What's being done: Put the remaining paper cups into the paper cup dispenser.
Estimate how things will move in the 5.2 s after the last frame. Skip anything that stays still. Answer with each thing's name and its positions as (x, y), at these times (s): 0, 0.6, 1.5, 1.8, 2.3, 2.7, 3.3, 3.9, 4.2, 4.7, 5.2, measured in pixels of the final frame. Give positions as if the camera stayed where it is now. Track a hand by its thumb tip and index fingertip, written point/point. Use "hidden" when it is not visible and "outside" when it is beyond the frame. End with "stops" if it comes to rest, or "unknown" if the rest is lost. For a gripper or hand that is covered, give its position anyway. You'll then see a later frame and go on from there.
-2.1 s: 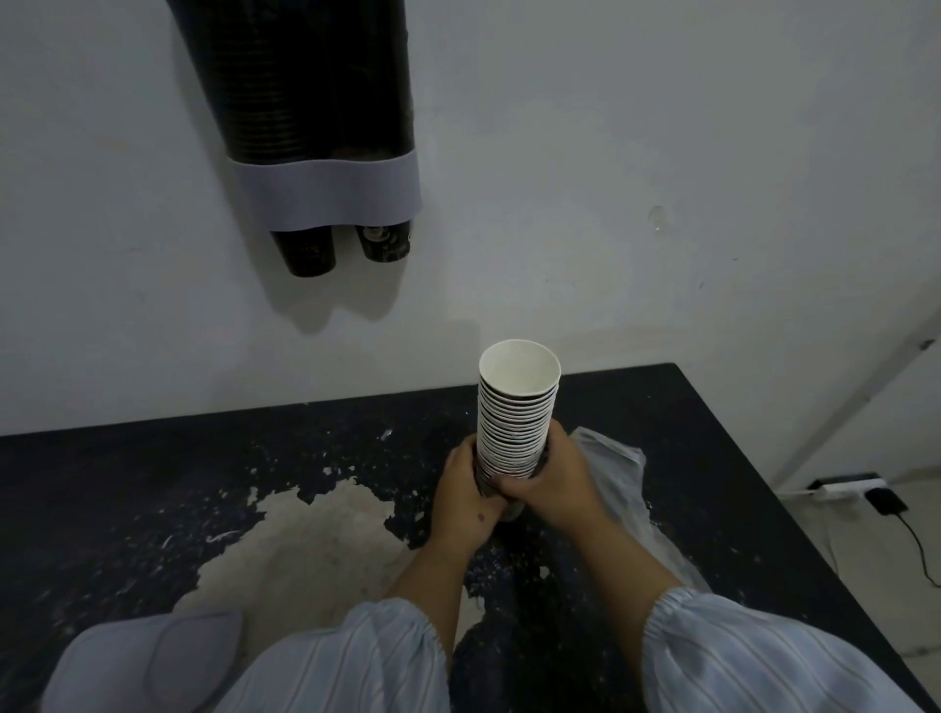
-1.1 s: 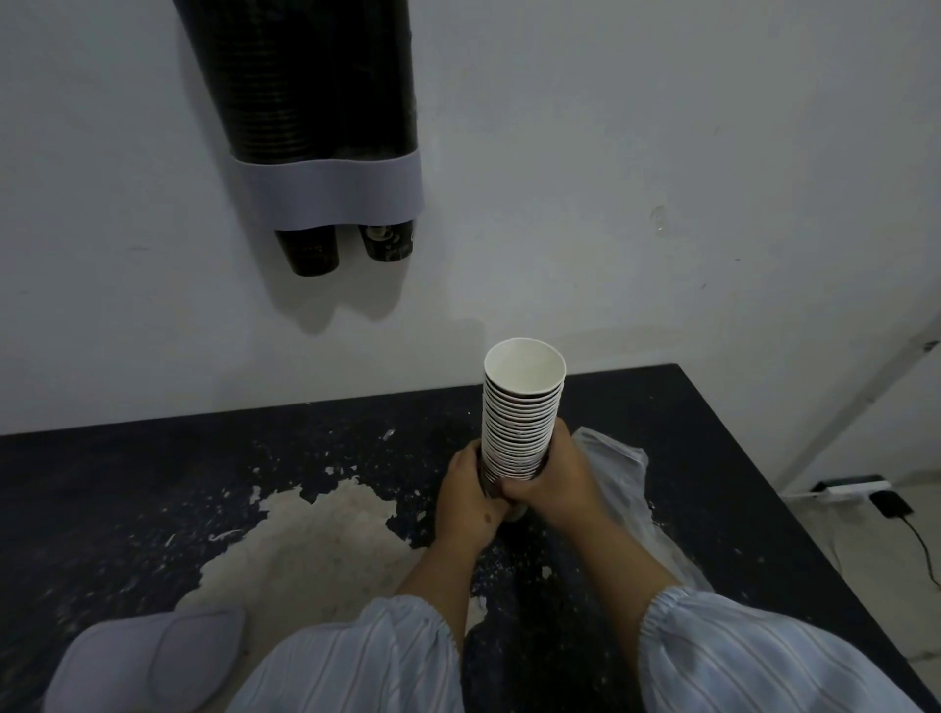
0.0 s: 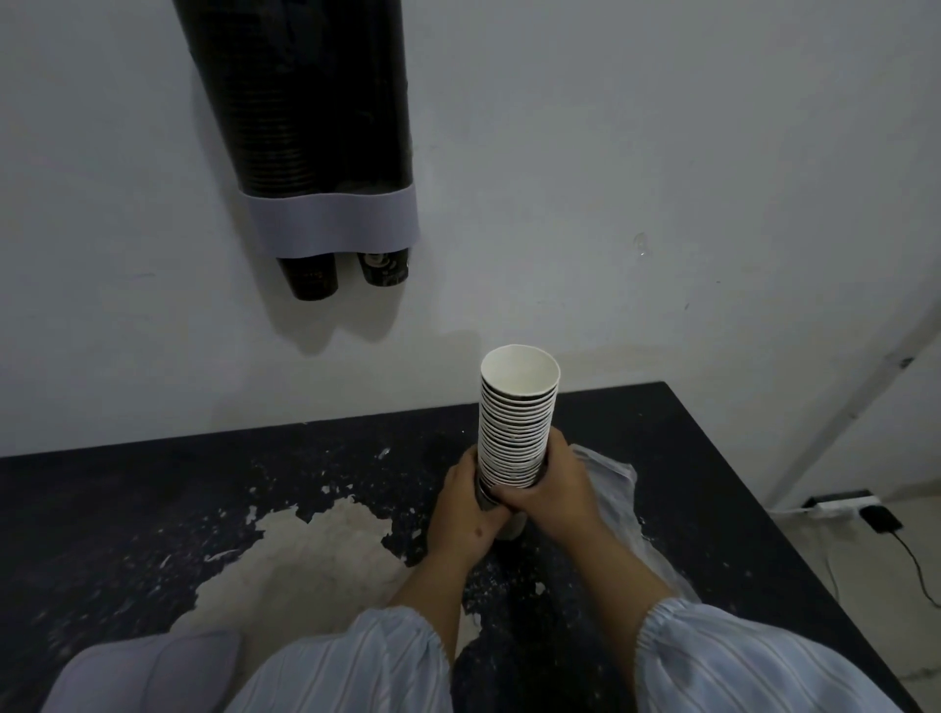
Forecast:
tall stack of paper cups: (515, 426) (516, 434) (517, 440) (520, 426) (504, 367) (492, 248) outside outside outside outside (375, 128)
left hand: (528, 499)/(492, 443) (516, 510)/(487, 451) (520, 520)/(491, 464) (523, 511)/(494, 464) (522, 455)/(491, 404) (479, 329)/(457, 278) outside outside outside outside outside
right hand: (487, 482)/(524, 424) (488, 500)/(523, 436) (486, 498)/(522, 442) (489, 486)/(524, 428) (480, 435)/(516, 370) (449, 306)/(490, 244) outside outside outside outside outside

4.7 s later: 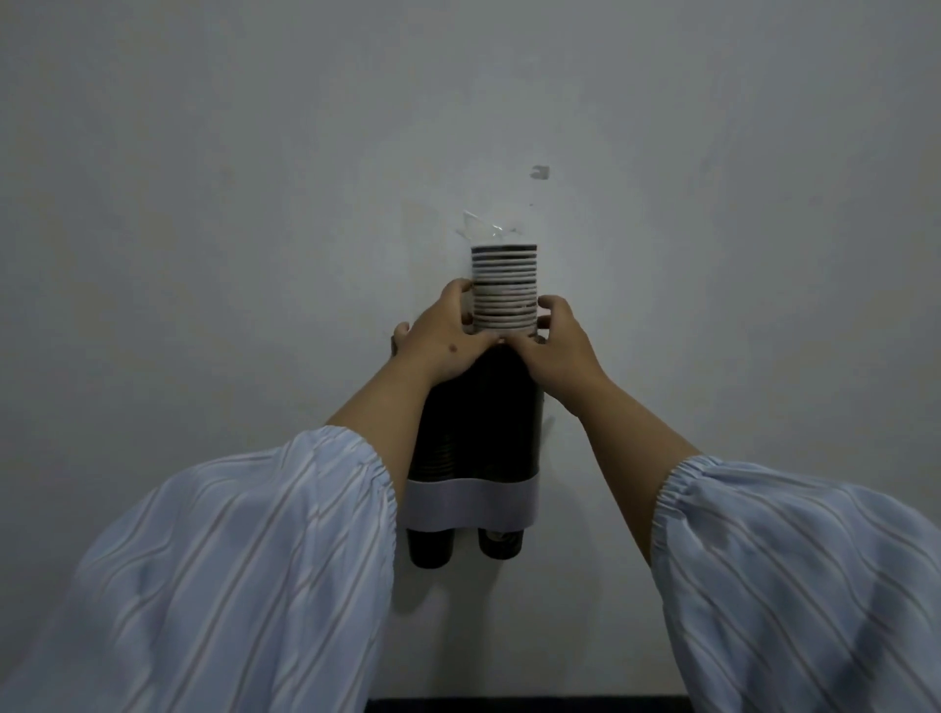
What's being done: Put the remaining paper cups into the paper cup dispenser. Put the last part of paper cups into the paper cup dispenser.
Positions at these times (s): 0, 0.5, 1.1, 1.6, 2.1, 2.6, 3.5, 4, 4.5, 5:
tall stack of paper cups: (504, 304) (505, 421) stops
short stack of three paper cups: outside outside outside outside outside outside outside outside outside (582, 479)
left hand: (501, 324)/(473, 282) (489, 339)/(489, 325) (468, 406)/(451, 358) (552, 667)/(540, 604) outside outside outside outside outside (587, 510)/(546, 436)
right hand: (502, 329)/(528, 303) (508, 350)/(515, 333) (522, 417)/(539, 359) (600, 681)/(631, 586) outside outside outside outside outside/(673, 709) (572, 484)/(616, 427)

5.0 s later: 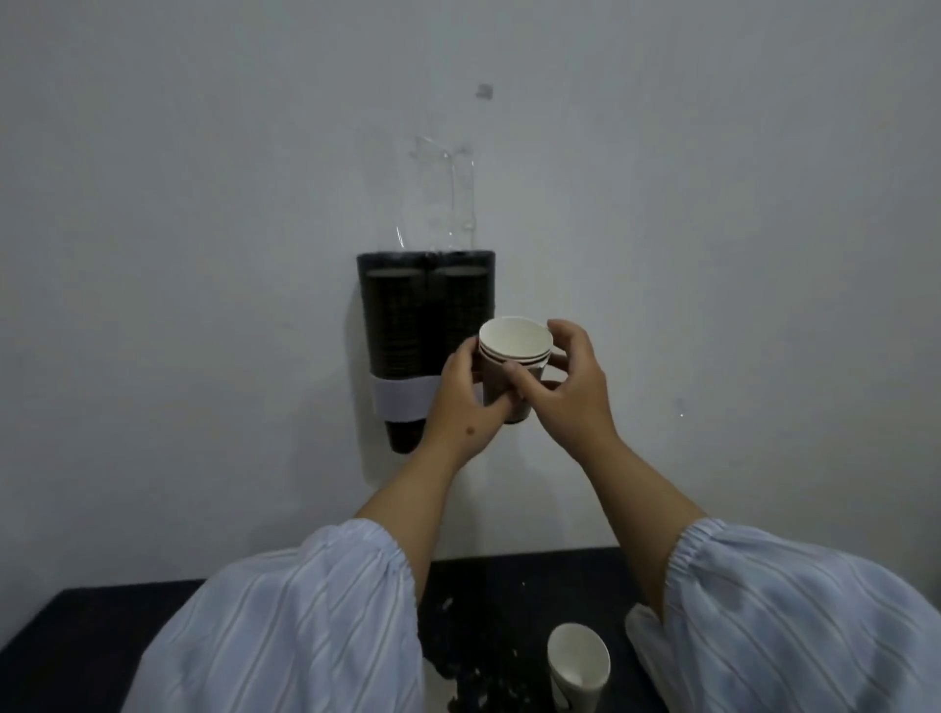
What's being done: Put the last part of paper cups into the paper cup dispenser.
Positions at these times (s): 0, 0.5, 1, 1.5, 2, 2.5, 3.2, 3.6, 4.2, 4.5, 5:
short stack of three paper cups: (515, 362) (407, 182) (394, 231) (391, 263) (388, 273) stops
short stack of two paper cups: (578, 669) (578, 669) (578, 669) (578, 669) (578, 669) (578, 669) (572, 606) (541, 427) (476, 195) (456, 209) (458, 265)
left hand: (521, 388)/(490, 335) (406, 202)/(379, 146) (377, 226)/(371, 208) (379, 258)/(382, 268) (383, 317)/(365, 286) (524, 582)/(506, 538) (576, 649)/(563, 589) (545, 461)/(517, 401) (484, 246)/(444, 170) (452, 242)/(426, 179) (443, 272)/(440, 248)
right hand: (506, 365)/(544, 322) (402, 183)/(441, 147) (397, 226)/(424, 207) (398, 257)/(412, 265) (436, 304)/(447, 262) (544, 580)/(573, 514) (563, 633)/(594, 569) (537, 434)/(564, 397) (488, 212)/(509, 171) (468, 223)/(483, 185) (466, 263)/(474, 254)

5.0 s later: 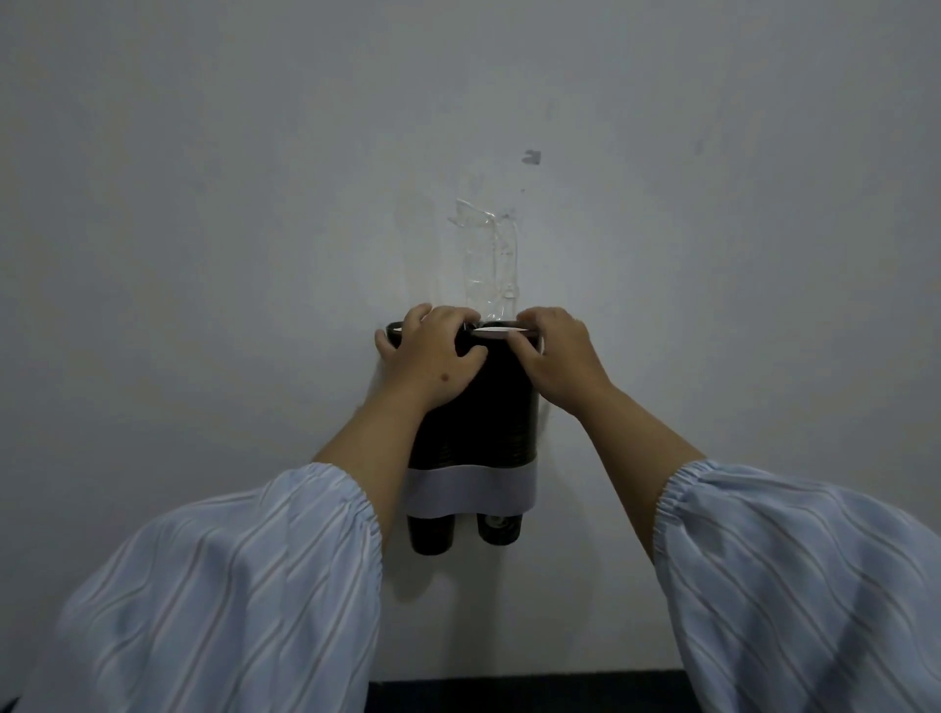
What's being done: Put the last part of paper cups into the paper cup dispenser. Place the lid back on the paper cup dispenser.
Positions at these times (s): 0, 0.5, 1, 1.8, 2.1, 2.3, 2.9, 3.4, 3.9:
lavender dispenser lid: hidden hidden outside outside outside outside outside (391, 441) (455, 315)
left hand: (481, 341)/(478, 313) (434, 419)/(413, 367) outside outside outside outside outside (331, 478)/(327, 443) (408, 346)/(393, 328)
right hand: (508, 332)/(515, 320) (490, 426)/(516, 368) outside outside outside outside outside (427, 479)/(468, 422) (482, 346)/(516, 308)

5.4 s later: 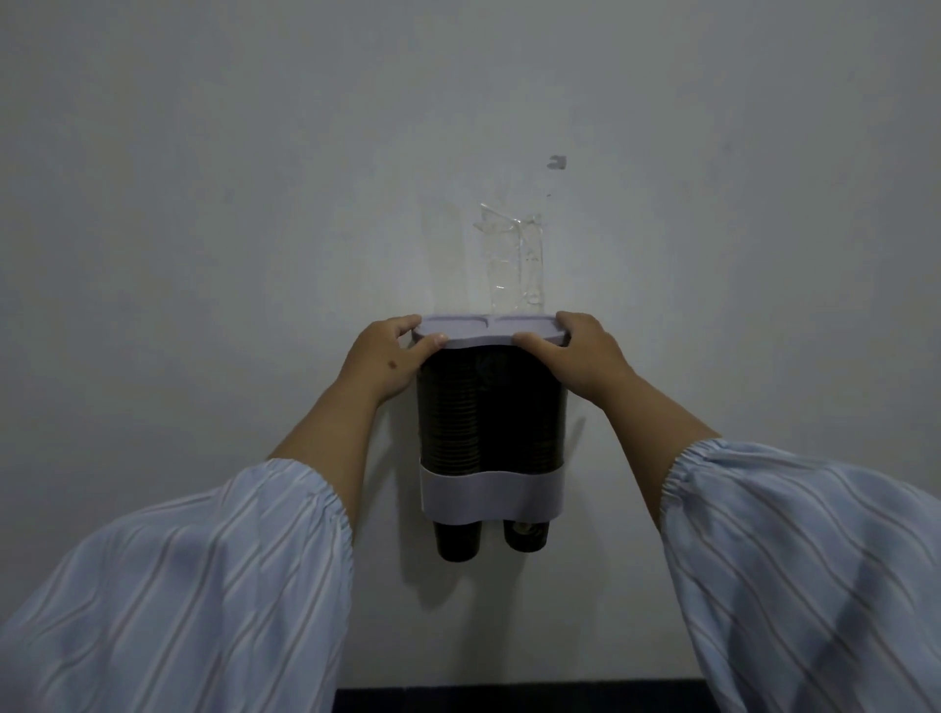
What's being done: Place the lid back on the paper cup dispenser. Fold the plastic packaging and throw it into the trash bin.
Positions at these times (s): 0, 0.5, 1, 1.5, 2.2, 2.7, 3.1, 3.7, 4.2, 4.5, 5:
left hand: (443, 332)/(416, 311) (498, 465)/(451, 417) outside outside outside outside outside outside unknown
right hand: (513, 329)/(553, 316) (601, 483)/(632, 443) outside outside outside outside outside unknown

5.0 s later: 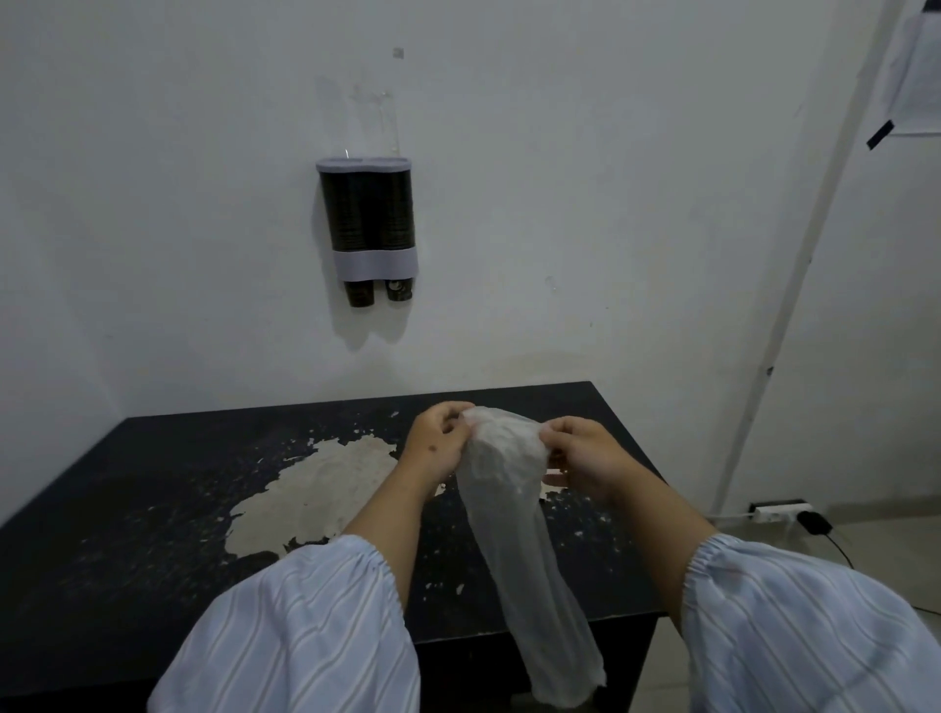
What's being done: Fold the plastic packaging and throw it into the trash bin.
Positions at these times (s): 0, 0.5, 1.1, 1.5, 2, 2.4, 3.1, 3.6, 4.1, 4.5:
clear plastic cup sleeve: (522, 556) (483, 570) (486, 562) (555, 562) (529, 580) (529, 542) (525, 501) (511, 479) (514, 498) (493, 473)
left hand: (470, 415)/(474, 404) (488, 420)/(474, 404) (482, 421)/(467, 402) (508, 432)/(501, 423) (490, 464)/(494, 456) (504, 431)/(501, 460) (501, 447)/(493, 445) (486, 435)/(479, 431) (486, 438)/(498, 462) (481, 444)/(476, 426)
right hand: (536, 436)/(532, 442) (501, 468)/(502, 441) (515, 451)/(533, 415) (543, 439)/(528, 435) (517, 474)/(526, 469) (522, 444)/(526, 443) (521, 472)/(520, 453) (509, 457)/(509, 441) (508, 447)/(501, 447) (496, 450)/(509, 447)

